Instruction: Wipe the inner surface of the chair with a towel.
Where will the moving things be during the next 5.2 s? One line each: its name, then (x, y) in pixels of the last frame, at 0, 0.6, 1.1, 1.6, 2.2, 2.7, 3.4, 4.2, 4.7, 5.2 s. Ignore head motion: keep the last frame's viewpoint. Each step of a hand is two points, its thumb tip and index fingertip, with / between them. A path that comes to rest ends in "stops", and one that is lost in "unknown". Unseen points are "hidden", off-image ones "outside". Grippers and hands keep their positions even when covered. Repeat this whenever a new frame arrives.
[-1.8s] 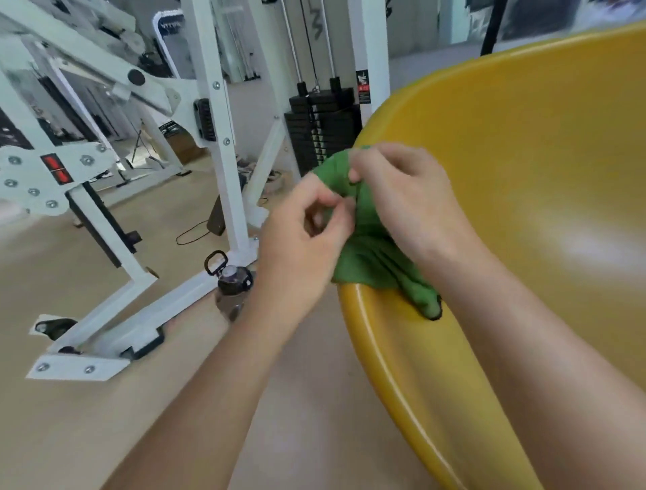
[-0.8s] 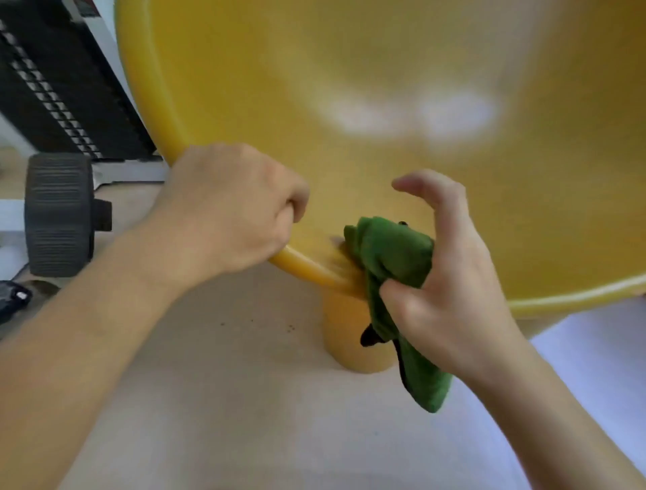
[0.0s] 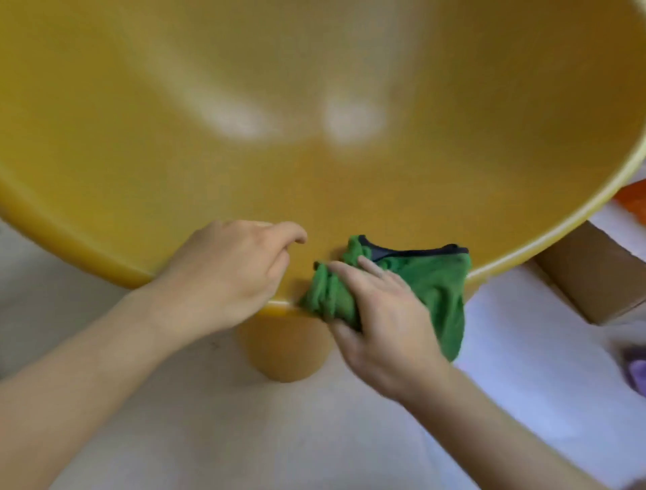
green and dark gray towel: (414, 283) (538, 230) (435, 316) (524, 257) (446, 257) (432, 224) (400, 265) outside (432, 232) (404, 241)
left hand: (291, 244)/(316, 232) (345, 317)/(350, 279) (419, 283)/(354, 302) (475, 163)/(479, 123) (464, 117)/(535, 30) (366, 140)/(358, 140) (356, 179)/(332, 183) (327, 3)/outside (304, 181)/(301, 156) (345, 226)/(339, 236)
right hand: (327, 314)/(326, 262) (550, 272)/(482, 229) (449, 319)/(390, 265) (576, 235)/(507, 166) (474, 300)/(451, 281) (567, 89)/(559, 70) (433, 246)/(435, 227) outside (538, 189)/(557, 176) (461, 242)/(482, 246)

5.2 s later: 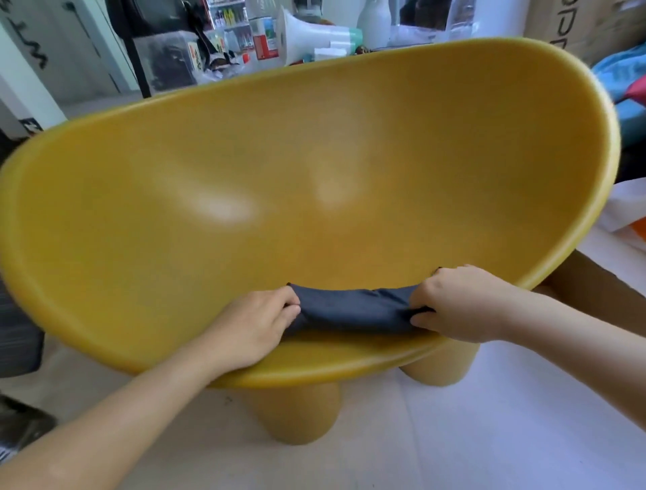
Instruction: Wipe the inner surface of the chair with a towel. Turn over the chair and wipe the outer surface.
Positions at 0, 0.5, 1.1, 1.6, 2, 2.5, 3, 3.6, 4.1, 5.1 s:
green and dark gray towel: (353, 308) (306, 340) (43, 433) outside outside outside outside outside (523, 346) outside
yellow plastic chair: (308, 227) (308, 227) (180, 230) (172, 259) (186, 328) (364, 379) (393, 344) (418, 331) (480, 345) (468, 292)
left hand: (299, 298)/(297, 306) (257, 353)/(293, 331) (65, 210)/(82, 217) (19, 223)/(33, 237) outside/(57, 411) outside outside outside outside outside
right hand: (407, 306)/(429, 309) (282, 303)/(276, 297) outside/(87, 352) (54, 369)/(93, 368) outside outside outside outside (617, 312)/(597, 294) unknown

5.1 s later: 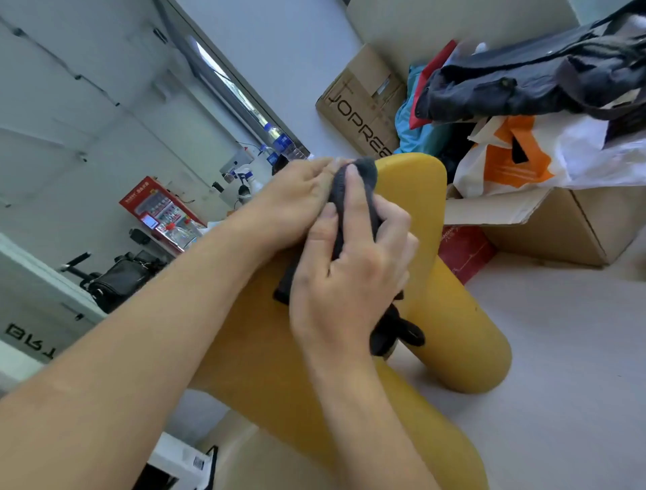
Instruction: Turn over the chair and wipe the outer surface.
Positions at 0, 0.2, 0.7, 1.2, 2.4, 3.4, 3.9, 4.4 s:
green and dark gray towel: (338, 237) (393, 292) (384, 261) (376, 254) (339, 261) (310, 277) (292, 300) (281, 307)
yellow plastic chair: (303, 323) (315, 318) (300, 353) (303, 331) (269, 354) (245, 388) (225, 409) (202, 424)
left hand: (345, 166)/(369, 184) (310, 193)/(335, 219) (300, 211)/(293, 245) (309, 191)/(325, 220) (228, 288)/(243, 286) (246, 245)/(244, 283) (243, 247)/(240, 286) (227, 272)/(255, 264)
right hand: (337, 212)/(359, 170) (431, 256)/(440, 235) (415, 223)/(425, 194) (388, 234)/(403, 203) (344, 230)/(363, 201) (305, 257)/(317, 225) (285, 287)/(300, 252) (276, 291)/(283, 253)

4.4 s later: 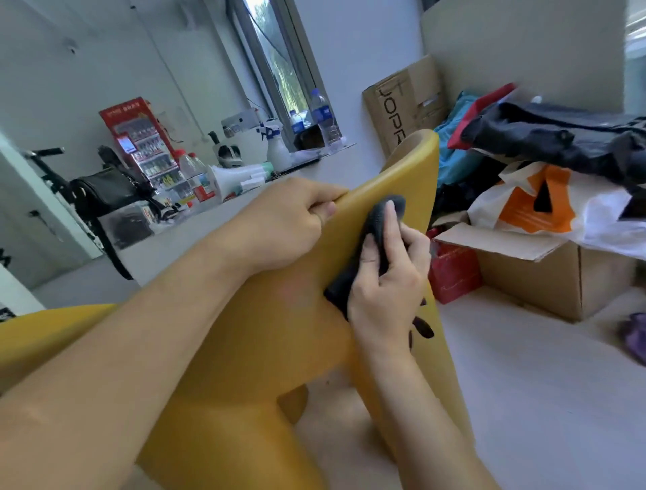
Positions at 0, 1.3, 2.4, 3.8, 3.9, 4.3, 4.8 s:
green and dark gray towel: (365, 253) (339, 287) (462, 406) (404, 410) (432, 420) (352, 371) (362, 258)
yellow plastic chair: (288, 333) (230, 359) (248, 373) (248, 373) (248, 373) (248, 373) (258, 344)
left hand: (335, 199)/(357, 202) (265, 230)/(287, 233) (457, 317)/(462, 320) (392, 338)/(405, 284) (385, 332)/(411, 282) (381, 240)/(392, 211) (308, 216)/(313, 231)
right hand: (368, 235)/(385, 202) (323, 278)/(318, 248) (526, 238)/(528, 243) (428, 328)/(434, 287) (406, 322)/(422, 293) (383, 239)/(395, 228) (348, 233)/(372, 200)

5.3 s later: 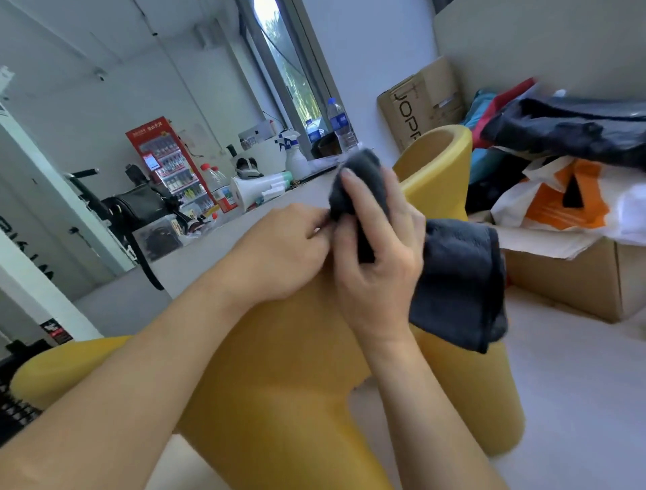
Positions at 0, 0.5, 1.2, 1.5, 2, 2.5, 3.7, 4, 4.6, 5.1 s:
green and dark gray towel: (429, 263) (421, 268) (364, 300) (404, 292) (408, 302) (403, 372) (427, 346) (439, 297) (447, 325) (429, 319)
yellow plastic chair: (298, 343) (334, 317) (353, 316) (330, 335) (333, 342) (354, 325) (366, 312) (361, 306) (373, 317) (340, 330)
left hand: (343, 223)/(337, 244) (386, 196)/(378, 219) (356, 218)/(385, 203) (342, 245)/(358, 231) (364, 220)/(375, 216) (360, 216)/(383, 219) (405, 190)/(402, 207) (403, 186)/(426, 189) (379, 222)/(393, 217) (337, 251)/(296, 291)
right hand: (348, 214)/(352, 173) (422, 225)/(428, 195) (336, 268)/(353, 230) (435, 247)/(443, 225) (436, 247)/(438, 228) (446, 308)/(456, 300) (453, 306)/(463, 307) (410, 231)/(443, 191) (434, 257)/(461, 230) (406, 257)/(440, 222)

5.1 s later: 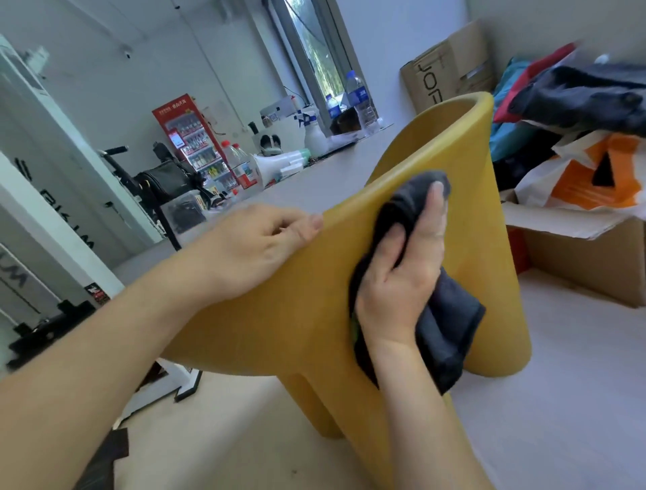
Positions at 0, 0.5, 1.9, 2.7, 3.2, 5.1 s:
green and dark gray towel: (424, 283) (465, 245) (473, 288) (360, 303) (424, 306) hidden
yellow plastic chair: (338, 288) (360, 293) (371, 297) (378, 301) (326, 317) (341, 306)
left hand: (334, 213)/(301, 253) (409, 144)/(377, 191) (386, 176)/(339, 233) (273, 236)/(259, 279) (400, 187)/(430, 177) (262, 276)/(260, 248)
right hand: (405, 225)/(441, 192) (475, 175)/(498, 145) (464, 210)/(498, 186) (304, 257)/(314, 203) (407, 232)/(429, 169) unknown

